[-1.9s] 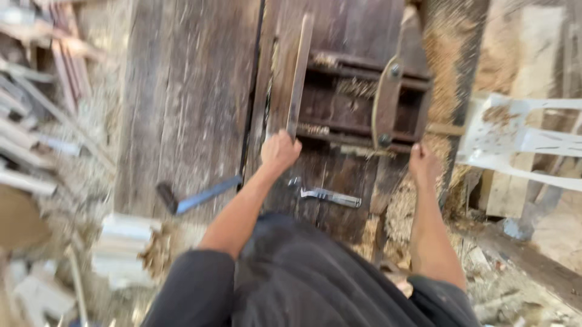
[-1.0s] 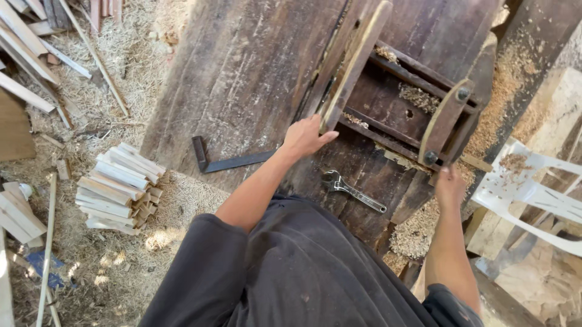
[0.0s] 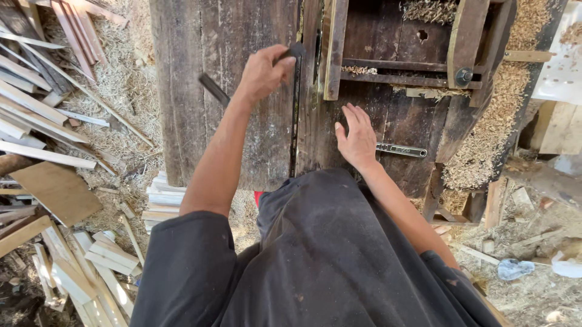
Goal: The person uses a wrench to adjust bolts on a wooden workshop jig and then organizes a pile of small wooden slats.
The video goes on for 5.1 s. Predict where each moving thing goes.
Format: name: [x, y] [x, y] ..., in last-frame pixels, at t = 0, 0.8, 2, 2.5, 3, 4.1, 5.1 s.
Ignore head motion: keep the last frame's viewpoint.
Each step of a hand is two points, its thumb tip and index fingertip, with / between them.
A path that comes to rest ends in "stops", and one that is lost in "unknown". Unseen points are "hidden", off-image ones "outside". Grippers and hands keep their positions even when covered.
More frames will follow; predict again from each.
metal try square with dark handle: [251, 87] [268, 17] [267, 45] [271, 51] [271, 50] stops
wooden jig fence with slotted rails: [387, 32] [387, 32] [387, 32] [398, 24] stops
left hand: [291, 59]/[292, 60] [317, 8]/[317, 6] [312, 44]/[320, 29] [310, 45]/[320, 28] [302, 44]/[318, 26] stops
right hand: [339, 125]/[346, 108] [343, 110]/[346, 91] [338, 109]/[346, 90] [325, 85]/[338, 73] [322, 84]/[332, 77] [318, 79]/[331, 75] [465, 59]/[479, 58]

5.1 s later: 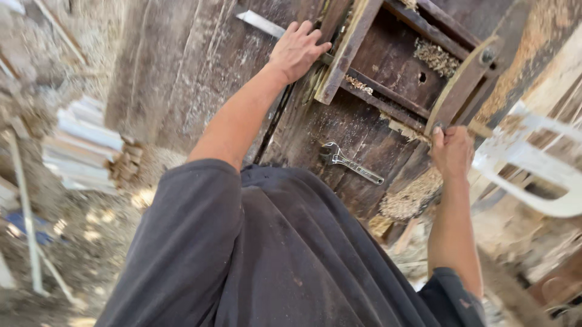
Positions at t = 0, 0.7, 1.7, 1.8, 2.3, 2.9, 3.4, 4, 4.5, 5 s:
metal try square with dark handle: [272, 29] [297, 53] [299, 43] [292, 38] [295, 39] [309, 36] [299, 42] [295, 48] stops
silver adjustable wrench: [351, 163] [351, 163] [351, 163] [351, 163] [351, 163] [351, 163] [351, 163] [351, 163] [409, 188] [467, 193]
wooden jig fence with slotted rails: [393, 62] [403, 77] [406, 74] stops
left hand: [315, 50]/[331, 42] [333, 70]/[345, 63] [352, 48]/[362, 39] [349, 51]/[355, 41] [346, 55]/[350, 52] [349, 56]/[354, 53] [345, 63]/[342, 61] [340, 68]/[346, 61] [336, 71]/[339, 64] [337, 74]/[345, 67]
right hand: [439, 131]/[448, 135] [449, 138]/[457, 147] [454, 140]/[462, 148] [454, 140]/[462, 148] [456, 140]/[463, 150] [458, 139]/[465, 150] [460, 137]/[465, 148] [403, 159]/[413, 167] [405, 188]/[408, 185] [476, 182]/[467, 184]

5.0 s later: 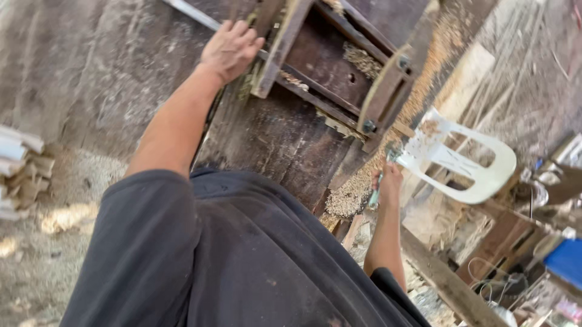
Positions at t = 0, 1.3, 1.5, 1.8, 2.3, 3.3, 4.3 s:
metal try square with dark handle: [200, 17] [206, 16] [205, 15] [205, 13] [204, 12] [204, 10] outside
silver adjustable wrench: [384, 175] [384, 162] [384, 162] [386, 164] [391, 165] [292, 88] [339, 138]
left hand: [251, 50]/[258, 43] [249, 45]/[249, 42] [251, 44]/[256, 35] [251, 42]/[256, 35] [253, 44]/[250, 37] [248, 37]/[247, 33] outside
right hand: [389, 162]/[382, 165] [386, 151]/[376, 152] [387, 151]/[377, 152] [389, 152]/[378, 153] [391, 153]/[382, 154] [266, 85]/[261, 71] [337, 133]/[338, 126]

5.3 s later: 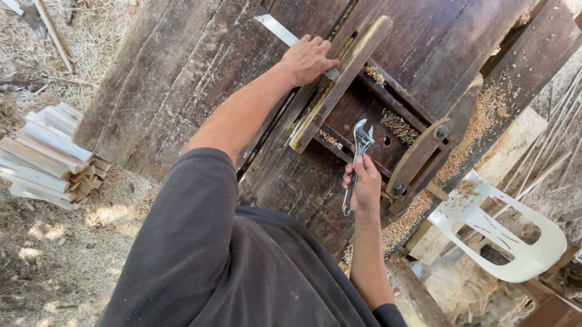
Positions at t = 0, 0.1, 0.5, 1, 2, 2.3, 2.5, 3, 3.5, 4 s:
metal try square with dark handle: [285, 35] [285, 35] [285, 35] [286, 39] [249, 150] stops
silver adjustable wrench: [356, 166] [355, 169] [355, 152] [355, 147] [372, 224] [342, 188] [341, 171] [306, 177] [303, 179] [386, 243]
left hand: [326, 63]/[340, 62] [326, 64]/[339, 63] [329, 67]/[337, 66] [336, 74]/[334, 70] [295, 190]/[286, 177] [287, 192]/[278, 180] [287, 192]/[278, 182] [287, 193]/[278, 185] [287, 193]/[279, 187] [298, 197]/[287, 190]
right hand: [358, 157]/[352, 148] [357, 160]/[352, 150] [358, 144]/[352, 138] [358, 138]/[352, 131] [365, 219]/[362, 216] [332, 183]/[334, 170] [328, 165]/[331, 151] [293, 178]/[280, 161] [291, 179]/[279, 162] [386, 234]/[381, 230]

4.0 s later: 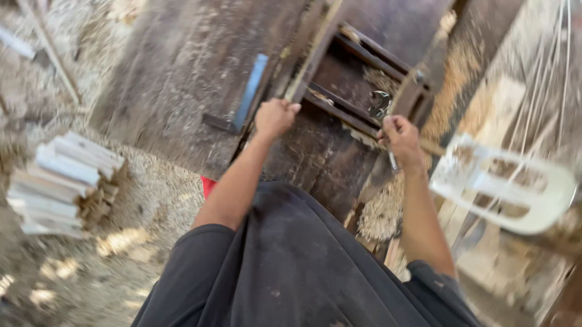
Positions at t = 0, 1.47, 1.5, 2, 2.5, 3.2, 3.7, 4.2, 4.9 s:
silver adjustable wrench: [387, 131] [434, 160] [435, 158] [410, 161] [438, 146] [431, 154] [402, 164] [426, 152] [427, 149]
left hand: [299, 106]/[289, 108] [316, 112]/[300, 109] [316, 112]/[300, 108] [317, 109]/[302, 102] [314, 110]/[298, 104] [316, 109]/[299, 104] [317, 108]/[299, 105] [315, 106]/[297, 103] [316, 106]/[296, 101]
right hand: [385, 119]/[381, 123] [420, 148]/[419, 159] [420, 146]/[419, 155] [411, 144]/[404, 156] [418, 138]/[422, 146] [418, 142]/[420, 153] [408, 150]/[395, 160] [416, 139]/[413, 151] [416, 137]/[418, 154]

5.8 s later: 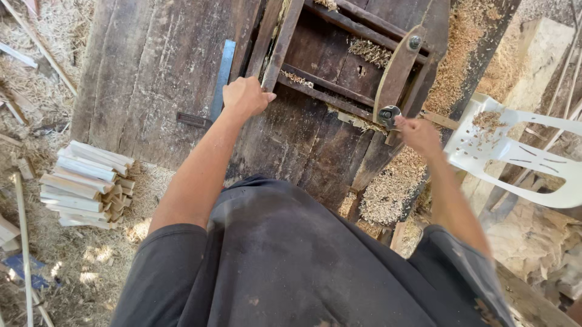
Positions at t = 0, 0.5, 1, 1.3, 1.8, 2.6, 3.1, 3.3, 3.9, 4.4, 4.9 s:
silver adjustable wrench: [412, 131] [411, 139] [376, 147] [411, 135] [378, 146] [383, 148] [412, 124] [396, 137] [460, 55] [425, 66] [461, 49]
left hand: [274, 96]/[255, 93] [274, 96]/[256, 95] [273, 95]/[255, 92] [272, 95]/[253, 91] [271, 93]/[253, 90] [269, 95]/[251, 94] [271, 93]/[254, 93] [271, 91]/[253, 89] [278, 87]/[260, 88] [283, 83]/[266, 87] [281, 83]/[264, 86]
right hand: [397, 115]/[399, 135] [403, 123]/[401, 142] [387, 128]/[373, 145] [400, 121]/[404, 131] [387, 132]/[374, 150] [389, 126]/[377, 147] [393, 112]/[404, 133] [392, 119]/[387, 142] [441, 37]/[445, 63] [429, 43]/[420, 69] [445, 35]/[446, 62]

